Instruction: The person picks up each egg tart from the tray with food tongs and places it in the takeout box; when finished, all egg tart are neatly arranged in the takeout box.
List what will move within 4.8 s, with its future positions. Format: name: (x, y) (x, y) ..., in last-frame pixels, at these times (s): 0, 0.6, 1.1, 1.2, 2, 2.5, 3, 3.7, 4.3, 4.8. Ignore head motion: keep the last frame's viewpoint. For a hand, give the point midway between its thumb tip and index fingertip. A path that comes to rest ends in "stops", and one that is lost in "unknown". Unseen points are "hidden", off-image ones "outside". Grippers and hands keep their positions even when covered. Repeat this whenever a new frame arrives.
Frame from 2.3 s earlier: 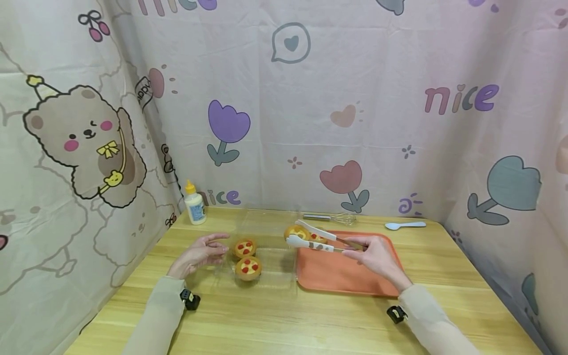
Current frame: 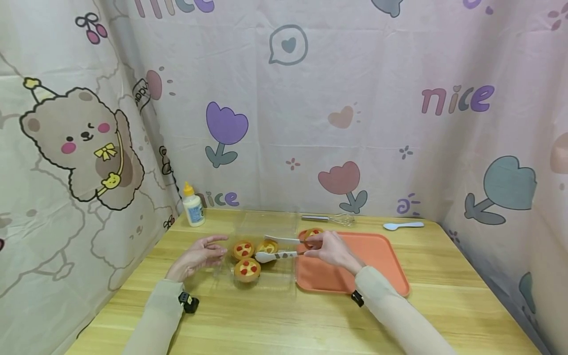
white-tipped food tongs: (294, 248) (296, 248) (300, 248) (299, 248) (299, 248) (306, 248) (321, 243) (344, 238) stops
right hand: (298, 251) (302, 251) (305, 249) (305, 250) (305, 251) (314, 252) (330, 247) (353, 242) (353, 243) (350, 245)

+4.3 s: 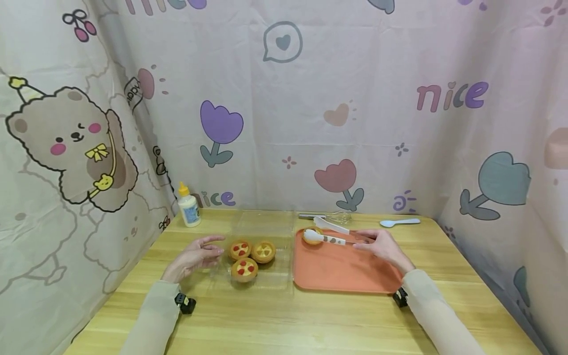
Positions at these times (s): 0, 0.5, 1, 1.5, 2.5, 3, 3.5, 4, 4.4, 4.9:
white-tipped food tongs: (342, 236) (339, 238) (340, 238) (341, 237) (339, 235) (334, 236) (328, 238) (319, 247) (311, 254) (306, 255)
egg tart with red topping: (312, 236) (312, 234) (312, 235) (313, 233) (310, 232) (304, 231) (297, 234) (285, 245) (280, 257) (275, 265)
right hand: (350, 241) (347, 243) (346, 243) (349, 242) (347, 241) (344, 242) (337, 244) (327, 249) (320, 256) (313, 256)

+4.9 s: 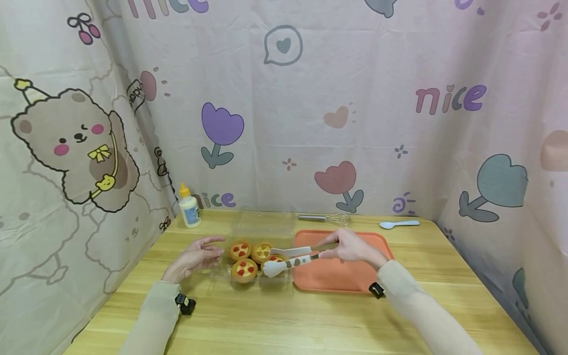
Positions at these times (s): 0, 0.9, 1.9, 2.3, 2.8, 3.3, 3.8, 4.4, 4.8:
white-tipped food tongs: (305, 255) (305, 253) (317, 248) (327, 244) (340, 242) (354, 240) (370, 239) (394, 240) (404, 243)
right hand: (312, 256) (311, 252) (325, 252) (335, 249) (349, 248) (363, 249) (379, 247) (402, 248) (411, 252)

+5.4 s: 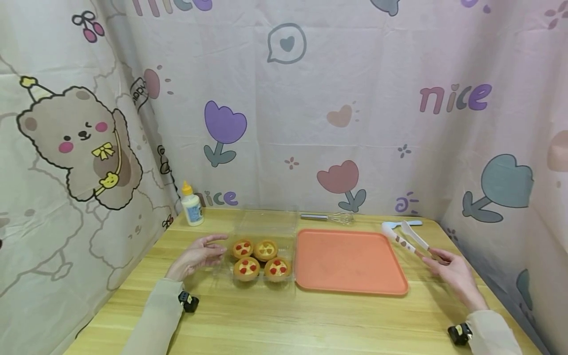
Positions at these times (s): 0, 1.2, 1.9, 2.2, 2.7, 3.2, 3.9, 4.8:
white-tipped food tongs: (418, 247) (421, 255) (419, 257) stops
left hand: (217, 246) (217, 246) (217, 246) (217, 246) (217, 246) (217, 245) (220, 238) (224, 227)
right hand: (425, 256) (426, 268) (424, 273) (422, 273) (422, 268) (398, 259) (337, 255) (297, 239)

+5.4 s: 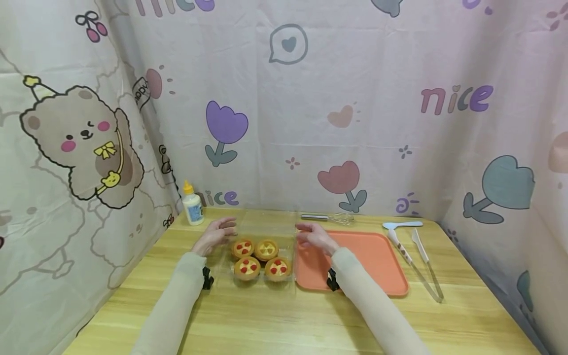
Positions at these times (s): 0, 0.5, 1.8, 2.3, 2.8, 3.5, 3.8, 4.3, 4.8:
left hand: (226, 225) (226, 225) (225, 226) (221, 227) (219, 224) (219, 229) (218, 233) (217, 239) (214, 247)
right hand: (291, 232) (291, 232) (291, 233) (292, 236) (291, 235) (292, 231) (291, 236) (291, 243) (290, 250)

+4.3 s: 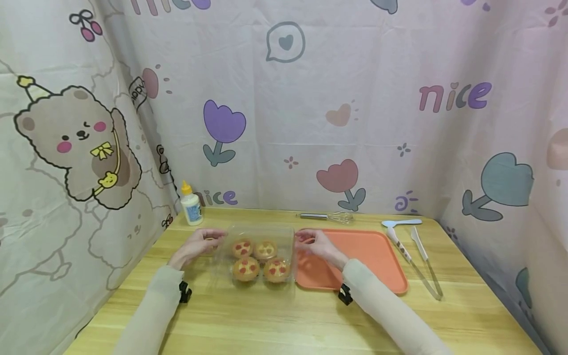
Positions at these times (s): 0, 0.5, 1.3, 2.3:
left hand: (216, 239) (213, 247) (209, 257) (210, 257)
right hand: (290, 242) (289, 249) (290, 262) (287, 261)

